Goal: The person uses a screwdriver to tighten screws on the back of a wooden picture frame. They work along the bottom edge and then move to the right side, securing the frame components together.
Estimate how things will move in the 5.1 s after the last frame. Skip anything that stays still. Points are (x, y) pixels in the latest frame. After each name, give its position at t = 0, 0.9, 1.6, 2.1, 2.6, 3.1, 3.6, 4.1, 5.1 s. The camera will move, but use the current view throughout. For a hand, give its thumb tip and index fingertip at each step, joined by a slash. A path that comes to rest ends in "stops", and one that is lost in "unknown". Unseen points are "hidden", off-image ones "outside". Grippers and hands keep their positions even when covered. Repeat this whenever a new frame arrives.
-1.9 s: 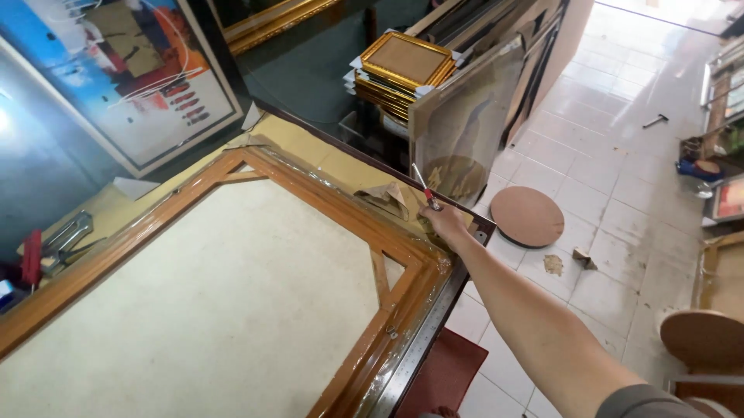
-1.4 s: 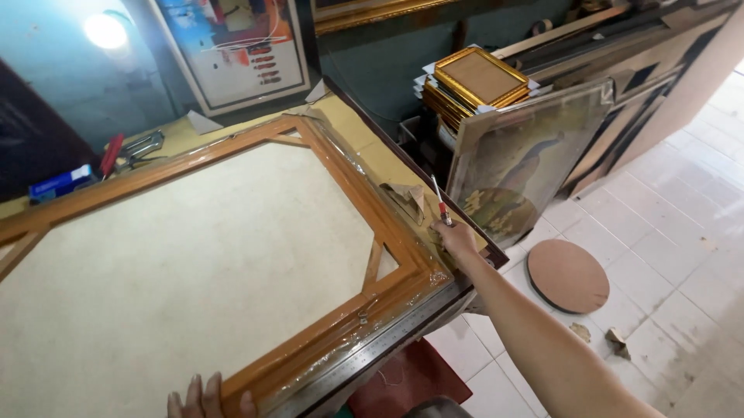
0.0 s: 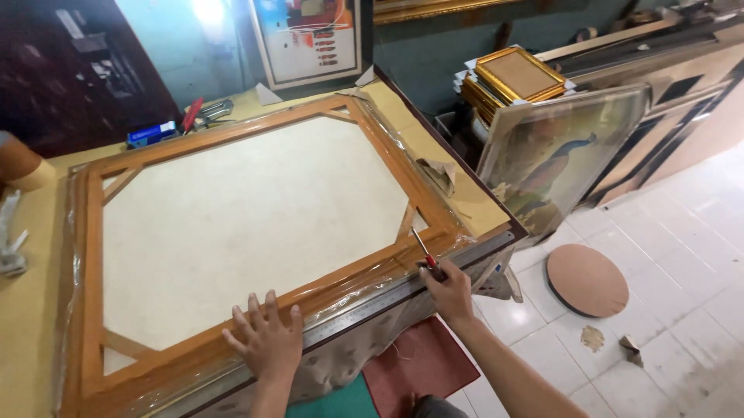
red-handled screwdriver: (430, 259) (479, 174) (486, 178) (404, 256) (367, 296) (354, 308) (370, 320) (384, 309) (410, 288)
left hand: (295, 309)/(269, 292) (284, 315)/(262, 298) (286, 308)/(264, 298) (296, 303)/(266, 288) (362, 288)/(375, 290) (344, 315)/(347, 321) (379, 339)/(377, 301) (376, 316)/(389, 291) (376, 291)/(353, 257)
right hand: (422, 271)/(430, 281) (474, 186)/(475, 188) (485, 192)/(488, 191) (417, 269)/(414, 265) (377, 311)/(373, 308) (399, 310)/(394, 304) (379, 321)/(373, 304) (387, 302)/(383, 307) (420, 295)/(416, 281)

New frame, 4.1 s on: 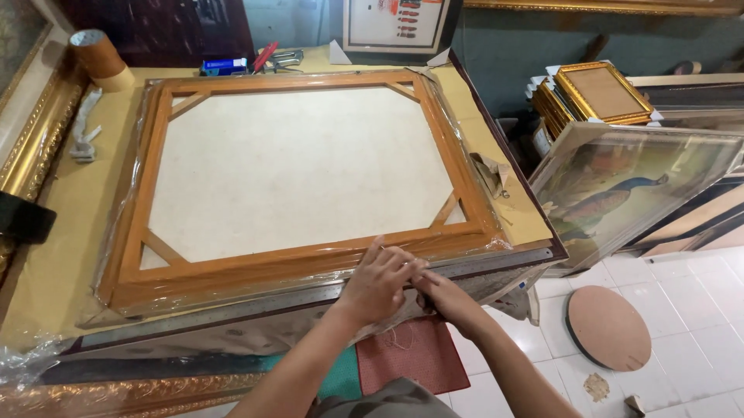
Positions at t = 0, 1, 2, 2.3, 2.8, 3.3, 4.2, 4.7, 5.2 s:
red-handled screwdriver: (409, 285) (440, 273) (435, 271) (436, 270) (445, 210) (486, 111) (444, 270) (439, 279) (433, 281)
left hand: (399, 290)/(418, 269) (402, 268)/(388, 229) (400, 268)/(388, 229) (400, 268)/(388, 228) (392, 217)/(371, 179) (395, 113)/(362, 68) (397, 270)/(382, 235) (398, 276)/(384, 238) (403, 275)/(385, 240)
right hand: (413, 280)/(406, 284) (449, 282)/(447, 268) (444, 276)/(439, 267) (445, 276)/(441, 267) (454, 217)/(445, 209) (500, 127)/(488, 113) (454, 276)/(448, 263) (449, 282)/(441, 272) (440, 286)/(435, 276)

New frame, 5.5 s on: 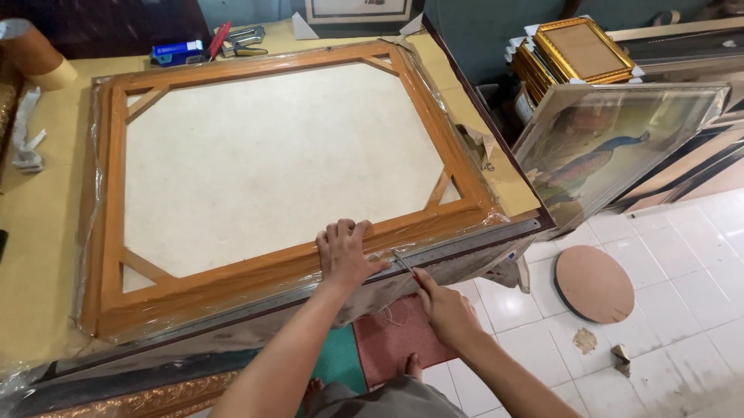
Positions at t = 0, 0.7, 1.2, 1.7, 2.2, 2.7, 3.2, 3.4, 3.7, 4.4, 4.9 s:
red-handled screwdriver: (414, 273) (407, 267) (411, 270) (409, 272) (408, 273) (406, 273) (404, 273) (418, 296) (425, 262) (408, 239) (532, 191)
left hand: (392, 265)/(368, 230) (391, 266)/(367, 231) (392, 263)/(366, 229) (390, 268)/(367, 232) (391, 265)/(368, 232) (392, 265)/(368, 231) (387, 269)/(368, 231) (392, 270)/(368, 231) (385, 273)/(369, 230) (389, 268)/(369, 229) (397, 248)/(370, 230)
right hand: (416, 289)/(413, 270) (417, 289)/(407, 263) (415, 279)/(408, 260) (415, 289)/(407, 266) (413, 289)/(406, 265) (408, 292)/(403, 266) (404, 296)/(402, 266) (414, 306)/(418, 291) (408, 279)/(414, 272) (400, 252)/(400, 247) (516, 195)/(513, 196)

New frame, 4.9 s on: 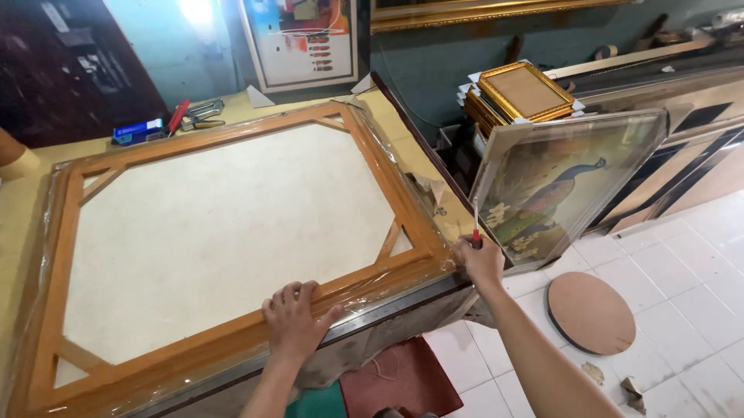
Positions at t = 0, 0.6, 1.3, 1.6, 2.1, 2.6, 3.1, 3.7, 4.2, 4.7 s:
red-handled screwdriver: (477, 235) (469, 214) (423, 242) (327, 320) (296, 363) (300, 357) (294, 357) (289, 363) (279, 369) (279, 369)
left hand: (342, 307)/(317, 290) (342, 305)/(315, 286) (302, 323)/(296, 292) (264, 338)/(258, 308) (261, 343)/(248, 317) (273, 337)/(254, 314) (276, 335)/(261, 313) (278, 337)/(259, 309) (272, 338)/(258, 312) (272, 340)/(258, 315)
right hand: (461, 240)/(459, 241) (458, 223)/(460, 233) (403, 258)/(413, 252) (324, 337)/(326, 314) (300, 381)/(297, 356) (302, 368)/(302, 350) (296, 377)/(293, 350) (290, 385)/(287, 355) (278, 394)/(280, 358) (275, 391)/(282, 359)

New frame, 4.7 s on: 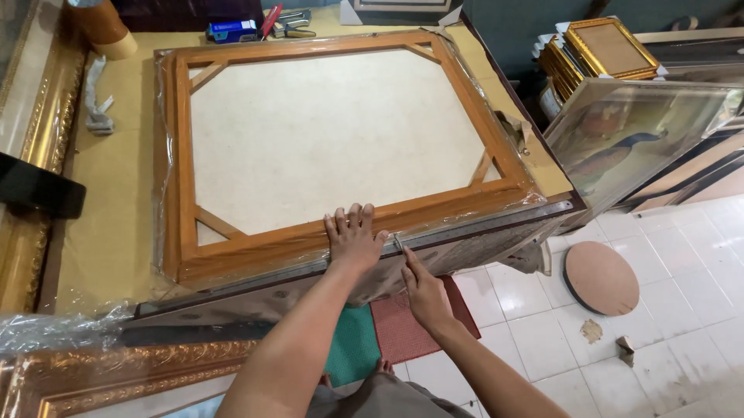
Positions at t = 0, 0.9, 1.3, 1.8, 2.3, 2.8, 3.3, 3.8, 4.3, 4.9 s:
red-handled screwdriver: (405, 253) (424, 248) (397, 228) (392, 225) (392, 225) (390, 227) (391, 221) stops
right hand: (405, 269)/(403, 247) (406, 260)/(416, 262) (400, 235)/(400, 227) (392, 238)/(401, 229) (397, 241)/(398, 230) (397, 240)/(396, 229) (393, 238)/(398, 231) (399, 242)/(399, 232) (389, 241)/(395, 231) (396, 240)/(397, 227)

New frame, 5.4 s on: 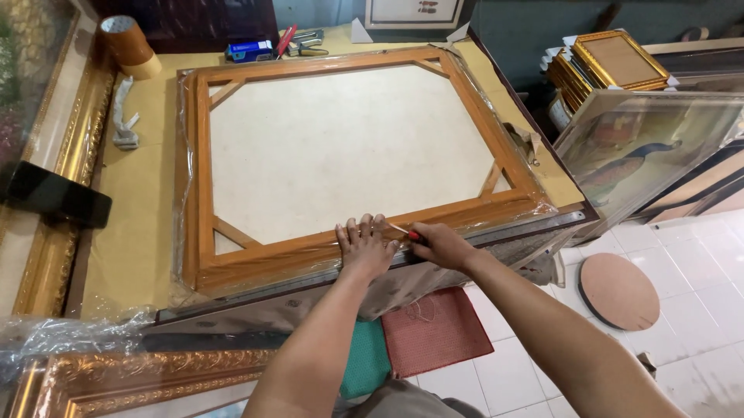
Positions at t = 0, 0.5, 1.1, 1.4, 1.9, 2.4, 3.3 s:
red-handled screwdriver: (412, 235) (410, 226) (410, 224) (408, 223) (408, 224) (409, 224) (439, 202)
right hand: (409, 249)/(413, 241) (407, 242)/(411, 237) (408, 241)/(416, 240) (404, 242)/(411, 239) (408, 244)/(412, 241) (409, 246)/(415, 240) (414, 211)/(418, 212)

